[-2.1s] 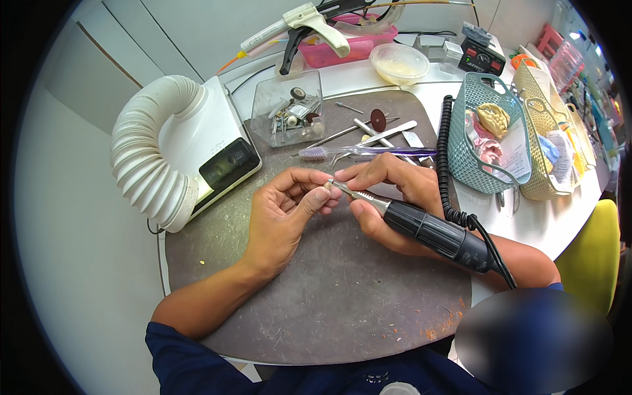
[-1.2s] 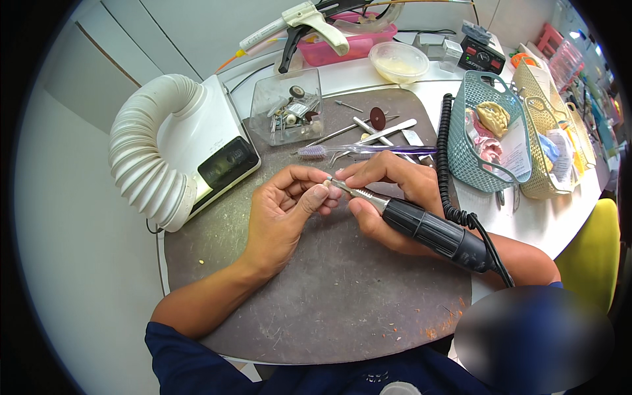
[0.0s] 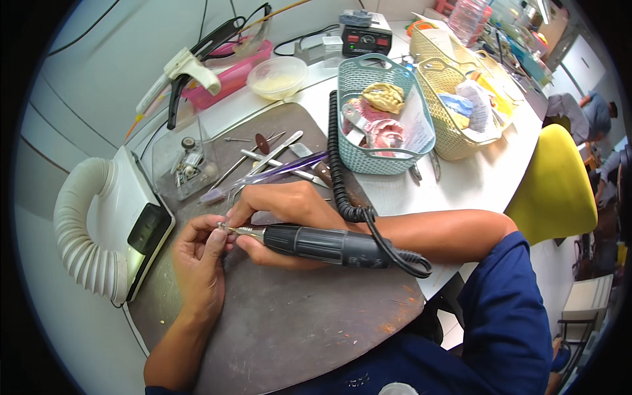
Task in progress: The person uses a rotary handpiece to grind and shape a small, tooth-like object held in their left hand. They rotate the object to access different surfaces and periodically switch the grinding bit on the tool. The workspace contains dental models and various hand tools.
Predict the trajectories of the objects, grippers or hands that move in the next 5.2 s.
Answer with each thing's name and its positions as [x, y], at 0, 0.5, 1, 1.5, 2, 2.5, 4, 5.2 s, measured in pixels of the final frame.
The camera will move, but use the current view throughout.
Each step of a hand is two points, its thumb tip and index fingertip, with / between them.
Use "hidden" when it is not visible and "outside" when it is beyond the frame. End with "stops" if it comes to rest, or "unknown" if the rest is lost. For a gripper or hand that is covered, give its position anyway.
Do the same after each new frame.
black rotary handpiece: [311, 244] [318, 242] [319, 239] [312, 242] [307, 243] [303, 243] [326, 233] [325, 228]
right hand: [247, 243]/[244, 225] [253, 238]/[245, 219] [255, 237]/[247, 217] [249, 240]/[244, 220] [246, 244]/[240, 222] [245, 243]/[241, 221] [255, 235]/[250, 216] [258, 236]/[253, 220]

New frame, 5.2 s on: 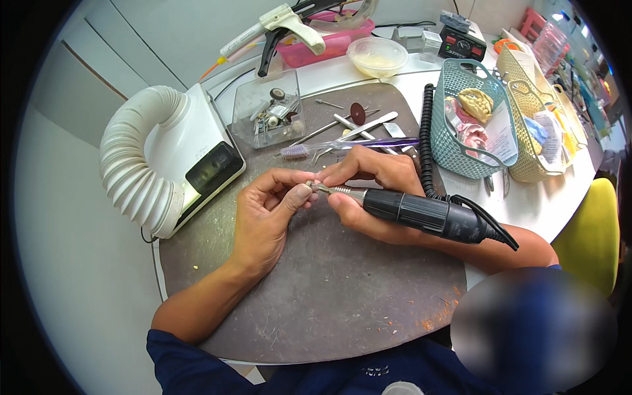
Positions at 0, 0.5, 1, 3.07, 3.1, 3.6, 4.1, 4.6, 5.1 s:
black rotary handpiece: [410, 209] [412, 208] [412, 209] [416, 204] [416, 204] [419, 204] [424, 198] [423, 195] [419, 200]
small tooth-like dental crown: [311, 186] [312, 185] [312, 186] [314, 186] [313, 186] [314, 183] [319, 174] stops
left hand: [306, 189]/[310, 177] [307, 189]/[311, 177] [308, 190]/[310, 178] [309, 188]/[312, 178] [309, 188]/[313, 178] [309, 185]/[311, 176] [318, 179]/[321, 167] [323, 182]/[318, 173] [324, 184]/[321, 169]
right hand: [340, 201]/[337, 184] [341, 198]/[339, 183] [341, 200]/[340, 185] [342, 196]/[342, 181] [341, 196]/[342, 181] [346, 194]/[343, 182] [360, 179]/[357, 167] [365, 175]/[364, 160] [361, 182]/[358, 166]

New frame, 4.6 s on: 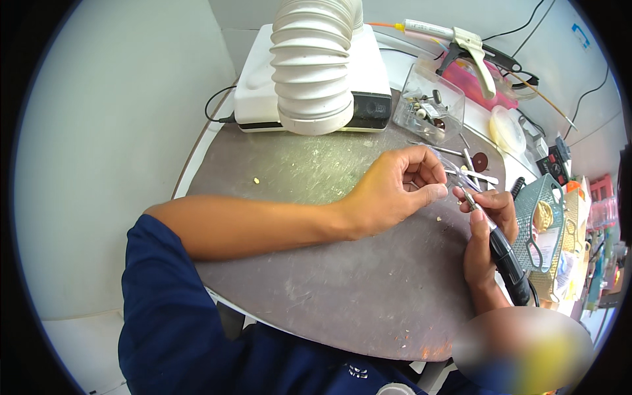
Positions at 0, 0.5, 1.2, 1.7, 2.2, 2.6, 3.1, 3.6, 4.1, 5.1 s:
black rotary handpiece: [502, 253] [497, 254] [489, 257] [484, 263] stops
small tooth-like dental crown: [447, 187] [445, 186] [433, 185] [429, 191] [427, 194] [428, 187] [432, 190] stops
left hand: [445, 194]/[441, 184] [442, 196]/[442, 181] [431, 188]/[434, 177] [425, 191]/[428, 180] [422, 195]/[426, 184] [426, 189]/[428, 179] [430, 191]/[430, 183] stops
right hand: [475, 212]/[478, 200] [468, 214]/[472, 202] [452, 216]/[466, 202] [444, 221]/[460, 208] [449, 221]/[459, 208] [452, 215]/[459, 203] stops

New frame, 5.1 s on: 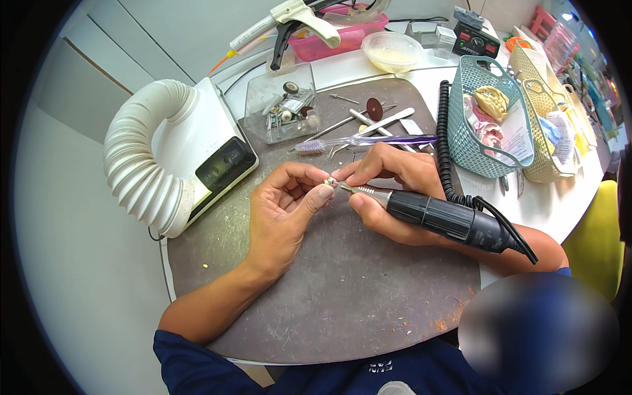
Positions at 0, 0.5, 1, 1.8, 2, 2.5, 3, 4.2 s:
left hand: [327, 189]/[324, 176] [319, 183]/[321, 170] [317, 184]/[322, 171] [322, 186]/[322, 172] [320, 184]/[322, 171] [317, 181]/[325, 170] [318, 182]/[327, 170] [326, 187]/[327, 173]

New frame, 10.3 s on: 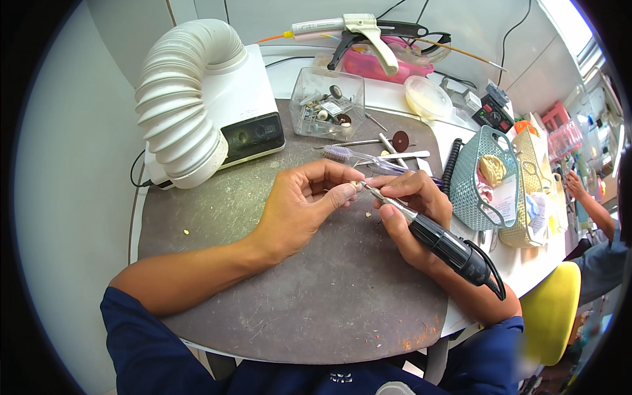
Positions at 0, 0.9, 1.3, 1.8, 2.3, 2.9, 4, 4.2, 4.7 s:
black rotary handpiece: [437, 240] [435, 240] [439, 240] [438, 243] [418, 238] [437, 239] [433, 248] stops
small tooth-like dental crown: [357, 186] [355, 189] [357, 189] [358, 190] [338, 189] [351, 185] [359, 189] stops
left hand: [354, 191]/[360, 181] [354, 193]/[358, 184] [356, 194]/[357, 185] [352, 195]/[354, 184] [336, 191]/[337, 181] [348, 187]/[349, 176] [355, 191]/[360, 182] stops
right hand: [382, 210]/[388, 194] [377, 212]/[381, 197] [380, 211]/[384, 196] [377, 213]/[380, 198] [371, 210]/[373, 194] [380, 208]/[382, 195] stops

